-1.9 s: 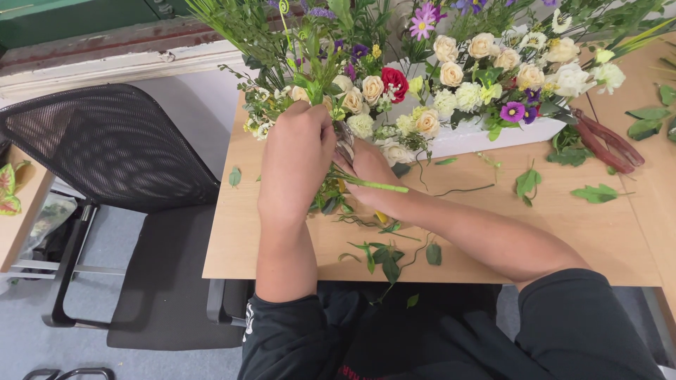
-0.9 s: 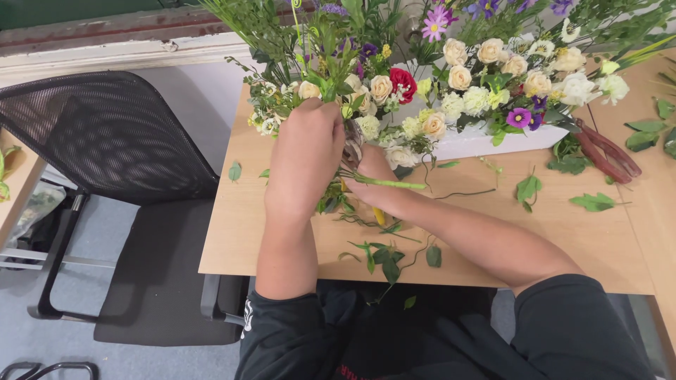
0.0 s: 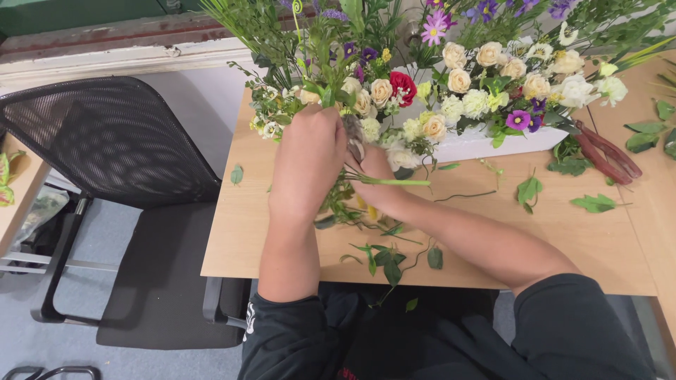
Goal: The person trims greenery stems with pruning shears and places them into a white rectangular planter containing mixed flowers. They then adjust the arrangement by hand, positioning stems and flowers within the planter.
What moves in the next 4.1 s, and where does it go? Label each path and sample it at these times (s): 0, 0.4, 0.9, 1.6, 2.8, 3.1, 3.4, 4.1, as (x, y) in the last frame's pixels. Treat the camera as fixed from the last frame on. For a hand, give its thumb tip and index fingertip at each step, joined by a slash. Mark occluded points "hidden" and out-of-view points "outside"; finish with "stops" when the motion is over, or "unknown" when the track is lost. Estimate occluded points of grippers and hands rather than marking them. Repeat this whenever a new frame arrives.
leafy green branch: (330, 79) (313, 61) (244, 47) (326, 35) (339, 20) (341, 17) (348, 12) (367, 1)
yellow-handled pruning shears: (358, 167) (364, 158) (472, 95) (392, 119) (428, 78) (429, 73) (435, 68) (451, 64)
left hand: (332, 129)/(336, 137) (321, 117)/(324, 125) (287, 95)/(278, 77) (332, 104)/(333, 93) (294, 80)/(262, 25) (276, 71)/(225, 33) (236, 63)/(213, 42) (237, 58)/(248, 44)
right hand: (338, 149)/(341, 166) (347, 146)/(344, 165) (428, 88)/(419, 118) (345, 128)/(345, 86) (374, 79)/(392, 43) (377, 71)/(396, 38) (382, 63)/(402, 30) (403, 53)/(434, 13)

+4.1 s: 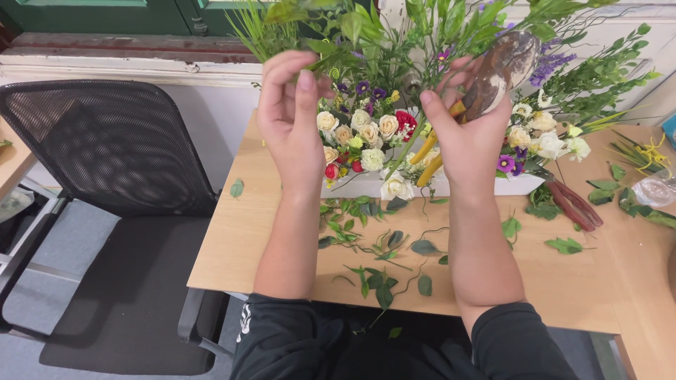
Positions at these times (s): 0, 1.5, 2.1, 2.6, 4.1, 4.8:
leafy green branch: (414, 47) (412, 51) (411, 50) (404, 51) (396, 56) (404, 54)
yellow-handled pruning shears: (470, 106) (455, 109) (453, 108) (451, 111) (443, 113) (457, 108)
left hand: (306, 75)/(316, 66) (318, 81)/(319, 66) (312, 82)/(308, 66) (312, 77)/(305, 64) (312, 78)/(288, 75) (379, 107)/(364, 89)
right hand: (430, 93)/(459, 65) (414, 97)/(433, 76) (411, 97)/(429, 78) (408, 102)/(426, 78) (400, 108)/(418, 95) (412, 97)/(432, 76)

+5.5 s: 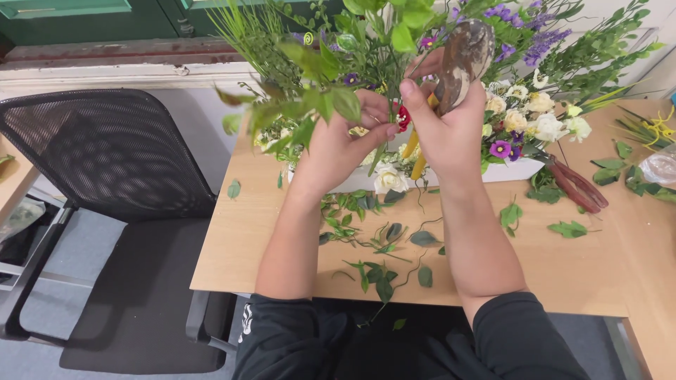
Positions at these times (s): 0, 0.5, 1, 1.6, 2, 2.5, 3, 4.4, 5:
leafy green branch: (375, 53) (402, 74) (379, 57) (366, 52) (180, 56) (177, 82) (191, 87) (218, 95) (165, 96)
yellow-handled pruning shears: (444, 97) (446, 98) (447, 96) (445, 97) (421, 112) (386, 198) (365, 218) (359, 236) (359, 239)
left hand: (395, 128)/(386, 118) (388, 126)/(384, 118) (395, 125)/(388, 115) (391, 126)/(384, 118) (265, 80)/(254, 85) (251, 80)/(243, 71) (257, 100)/(248, 100) (288, 114)/(280, 118) (258, 90)/(251, 84)
right hand: (406, 80)/(418, 65) (409, 82)/(414, 71) (408, 79)/(415, 64) (408, 79)/(413, 61) (394, 92)/(384, 89) (364, 196)/(356, 197) (347, 219)/(339, 219) (343, 236)/(334, 232) (341, 238)/(335, 234)

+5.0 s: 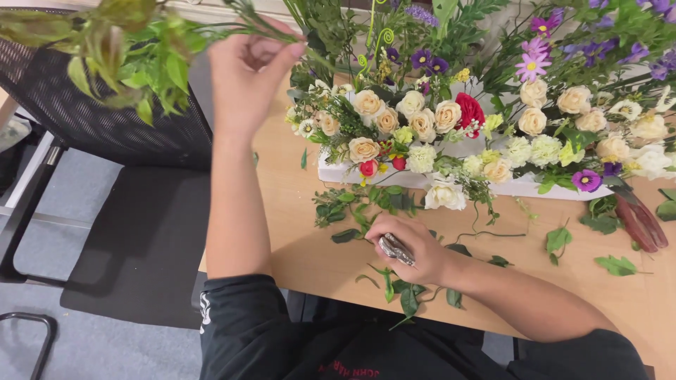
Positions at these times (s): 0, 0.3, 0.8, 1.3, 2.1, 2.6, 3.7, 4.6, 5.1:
leafy green branch: (174, 42) (248, 44) (282, 41) (284, 46) (281, 53) (274, 53) (279, 41) stops
yellow-handled pruning shears: (396, 250) (395, 253) (394, 254) (392, 256) (390, 255) (388, 252) (403, 225) (439, 225) (405, 221)
left hand: (300, 48)/(291, 37) (332, 60)/(329, 63) (342, 83)/(334, 92) (341, 90)/(334, 87) (334, 95)/(330, 90) (332, 98)/(330, 91) (311, 182)/(291, 130) (347, 178)/(335, 179) (347, 172)/(333, 173)
right hand: (374, 245)/(369, 240) (374, 248)/(368, 242) (373, 250)/(367, 242) (372, 255)/(367, 245) (370, 250)/(366, 244) (370, 255)/(364, 242) (384, 224)/(378, 222) (423, 208)/(417, 223) (395, 239)/(395, 207)

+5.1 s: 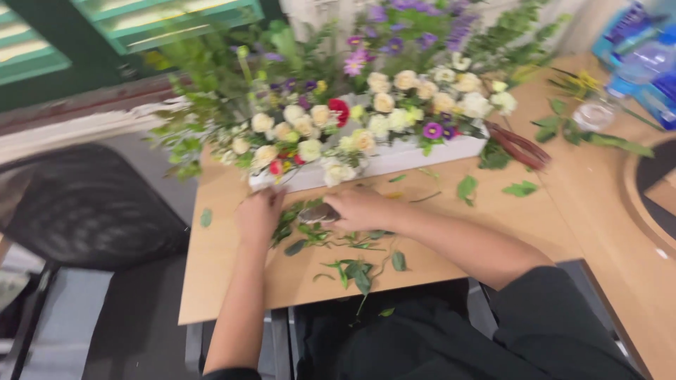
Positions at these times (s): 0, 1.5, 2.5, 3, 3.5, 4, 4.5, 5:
yellow-handled pruning shears: (330, 211) (354, 210) stops
yellow cord: (584, 83) (590, 64) (588, 29) (566, 46) (555, 79) (552, 101) (546, 149) (440, 165)
long grass sprig: (568, 82) (568, 82) (568, 82) hidden hidden hidden (569, 59) (443, 102)
left hand: (283, 195)/(274, 201) (282, 203)/(275, 217) (278, 200)/(272, 215) (278, 202)/(272, 218) (278, 205)/(272, 221) (273, 197)/(270, 214) (350, 138)/(345, 113) (357, 127)/(363, 110)
right hand: (328, 228)/(322, 205) (578, 92)/(584, 89) (617, 16)/(600, 17) (578, 50)/(568, 55) (573, 94)/(574, 84) unknown

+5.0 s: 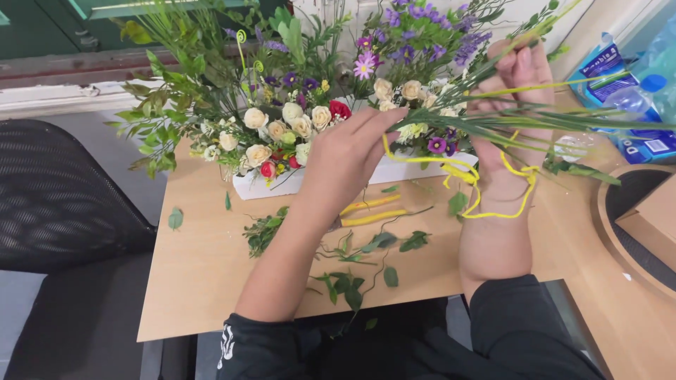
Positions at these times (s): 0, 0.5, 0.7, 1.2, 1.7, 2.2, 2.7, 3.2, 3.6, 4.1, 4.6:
yellow cord: (475, 177) (435, 112) (417, 112) (464, 120) (381, 196) (357, 207) stops
long grass sprig: (507, 114) (396, 46) (377, 40) (298, 39) (346, 42) (397, 57) (412, 55) (375, 32) (346, 45) (347, 51) (344, 52)
left hand: (390, 130)/(402, 113) (343, 102)/(344, 89) (330, 96)/(329, 86) (278, 88)/(274, 77) (320, 96)/(313, 85) (355, 109)/(346, 97) (379, 118)/(381, 106) (340, 100)/(332, 74) (281, 87)/(286, 85) (281, 90)/(285, 92) (283, 91)/(286, 96)
right hand: (522, 56)/(521, 52) (520, 54)/(439, 62) (452, 92)/(434, 80) (478, 95)/(472, 106) (375, 177)/(367, 158) (399, 112)/(391, 106) (402, 94)/(403, 61) (367, 42)/(367, 49) (340, 69)/(363, 73) (341, 84)/(354, 86) (340, 83)/(350, 86)

